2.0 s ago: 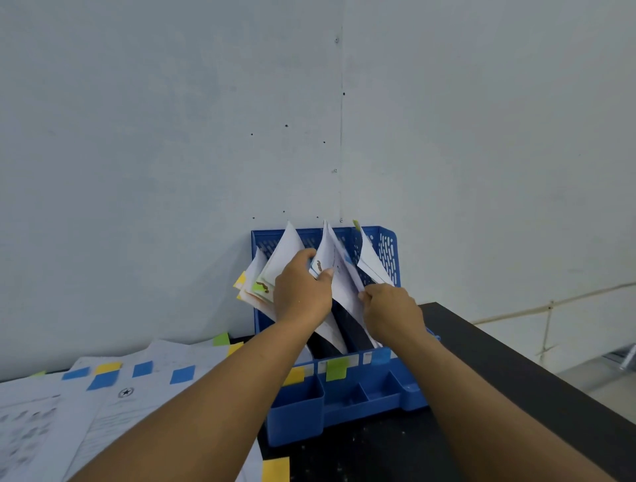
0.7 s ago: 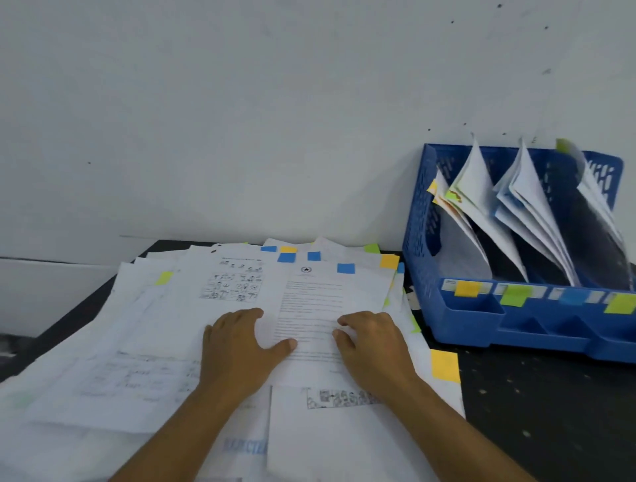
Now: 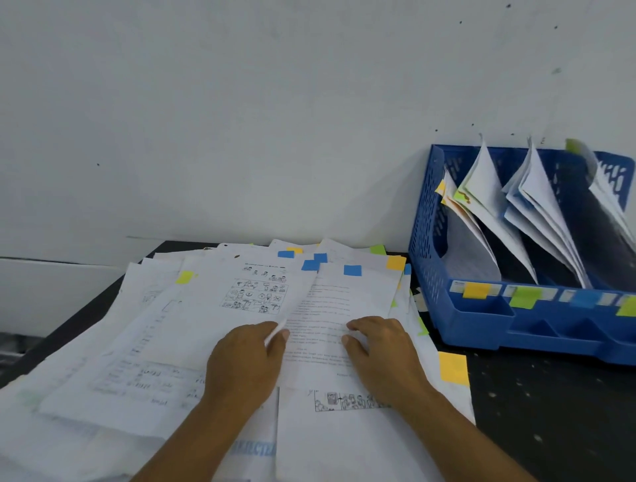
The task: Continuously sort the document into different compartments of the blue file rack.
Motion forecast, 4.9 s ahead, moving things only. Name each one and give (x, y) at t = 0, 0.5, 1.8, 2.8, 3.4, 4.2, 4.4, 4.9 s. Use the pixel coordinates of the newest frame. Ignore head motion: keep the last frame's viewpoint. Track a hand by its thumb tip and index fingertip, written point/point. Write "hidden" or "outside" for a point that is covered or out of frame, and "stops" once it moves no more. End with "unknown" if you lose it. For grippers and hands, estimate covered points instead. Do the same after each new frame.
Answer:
picture-grid worksheet with blue tab: (248, 310) (306, 318) (616, 143) (608, 90) (572, 185) (542, 199) stops
left hand: (285, 326)/(280, 330) (364, 359)/(342, 343) (452, 177)/(456, 173) (528, 186)/(522, 196) (549, 177)/(541, 191) (473, 249)/(471, 238) (392, 300)/(394, 298) (312, 344)/(297, 320)
right hand: (347, 333)/(346, 319) (360, 302)/(354, 304) outside outside (632, 181)/outside (553, 236)/(542, 229) (453, 290)/(446, 281) (372, 335)/(371, 324)

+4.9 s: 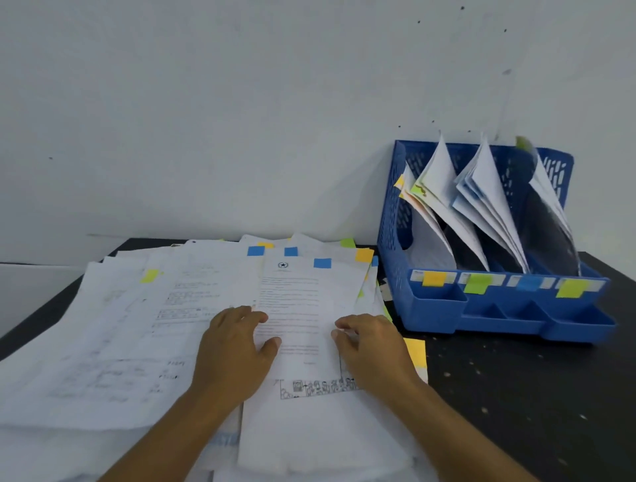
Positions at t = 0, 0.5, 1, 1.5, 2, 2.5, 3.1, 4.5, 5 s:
handwritten worksheet with blue tab: (191, 306) (232, 312) (280, 316) (313, 329) (342, 318) (377, 295) (601, 152) (530, 149) (500, 189)
left hand: (277, 337)/(263, 314) (308, 360)/(295, 325) (300, 344)/(270, 313) (334, 391)/(325, 338) (304, 325)/(269, 279) (319, 265)/(329, 265) (411, 190)/(409, 182) (475, 183)/(472, 184) (490, 187)/(479, 194)
right hand: (336, 325)/(336, 315) (329, 332)/(351, 320) (338, 330)/(356, 318) (356, 300)/(378, 293) (384, 292)/(374, 286) (462, 263)/(446, 265) outside (554, 154)/(555, 188) (530, 212)/(530, 233)

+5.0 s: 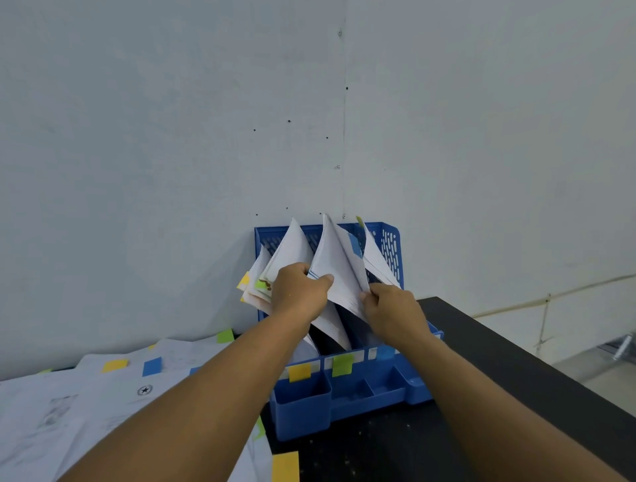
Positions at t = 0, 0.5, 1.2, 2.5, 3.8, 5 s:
star-emblem document with blue tab: (124, 412) (124, 412) (129, 481) (180, 451) (386, 166) (352, 234)
left hand: (329, 273)/(324, 279) (252, 361)/(254, 360) outside/(142, 470) (92, 426)/(95, 398) (341, 266)/(323, 275) (341, 261)/(337, 265)
right hand: (367, 289)/(372, 308) (324, 324)/(320, 316) (197, 447)/(214, 456) (244, 414)/(237, 404) (410, 156)/(399, 182) (372, 256)/(368, 274)

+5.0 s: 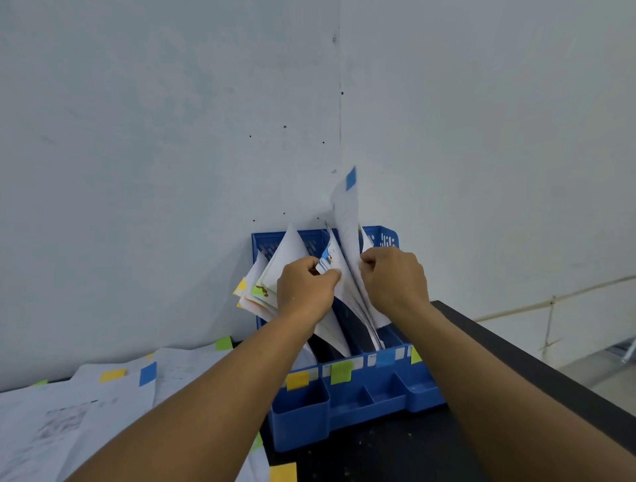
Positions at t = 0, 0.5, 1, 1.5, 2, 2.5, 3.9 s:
star-emblem document with blue tab: (349, 238) (354, 278) (344, 277) (338, 274) (330, 281) stops
table form with lime-green tab: (35, 452) (35, 452) (35, 452) (35, 452) (35, 452) outside (271, 390)
left hand: (338, 266)/(334, 270) (322, 266)/(320, 276) (311, 270)/(314, 272) (298, 288)/(292, 269) (95, 467)/(98, 461) outside (188, 344)/(181, 311)
right hand: (370, 261)/(366, 278) (388, 340)/(365, 301) (386, 346)/(373, 347) (369, 342)/(368, 318) (175, 444)/(170, 426) outside (347, 347)/(343, 372)

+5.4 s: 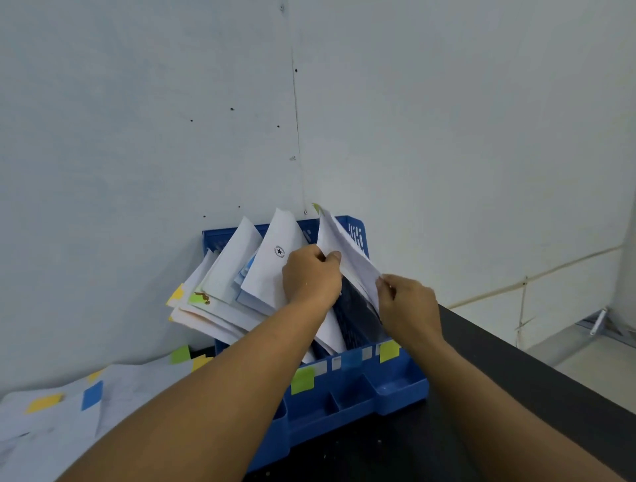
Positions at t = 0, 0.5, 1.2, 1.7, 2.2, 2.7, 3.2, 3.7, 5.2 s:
table form with lime-green tab: (353, 263) (346, 276) stops
green-stamped comic sheet with blue tab: (60, 442) (60, 442) (60, 442) outside outside outside (156, 450) (329, 223) (274, 201)
left hand: (334, 250)/(329, 270) (327, 282)/(328, 284) outside outside outside outside (27, 430)/(46, 399) (189, 276)/(187, 263) (242, 242)/(241, 252)
right hand: (385, 280)/(386, 305) (377, 303)/(383, 282) outside/(151, 464) outside outside outside (227, 377)/(222, 411) (420, 172)/(410, 196) (292, 185)/(300, 223)

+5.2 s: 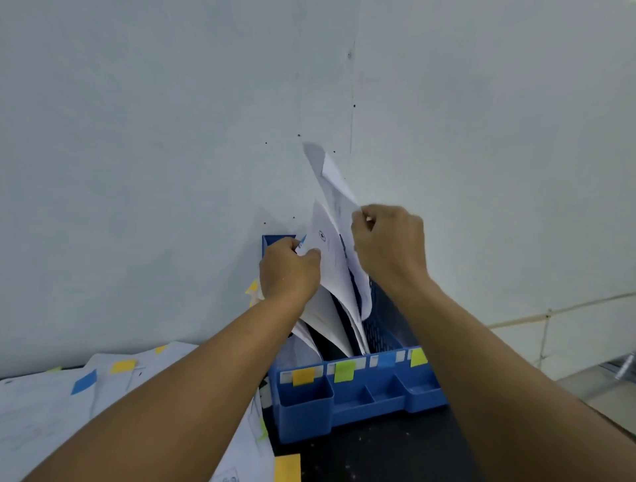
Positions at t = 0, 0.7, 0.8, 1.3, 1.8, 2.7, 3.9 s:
green-stamped comic sheet with blue tab: (345, 219) (350, 274) (349, 276) (350, 296) (350, 296) (350, 296) hidden
purple-stamped sheet with orange tab: (176, 430) (176, 430) (176, 430) (176, 430) (176, 430) (175, 428) (244, 282)
left hand: (313, 249)/(310, 257) (334, 250)/(324, 273) (334, 252)/(321, 278) (195, 420)/(197, 422) outside/(173, 460) (161, 422)/(163, 416) (227, 236)/(247, 223)
right hand: (364, 209)/(368, 239) (369, 295)/(367, 314) (367, 294)/(366, 309) (255, 393)/(249, 389) (221, 468)/(218, 456) (209, 427)/(197, 399) (331, 271)/(334, 259)

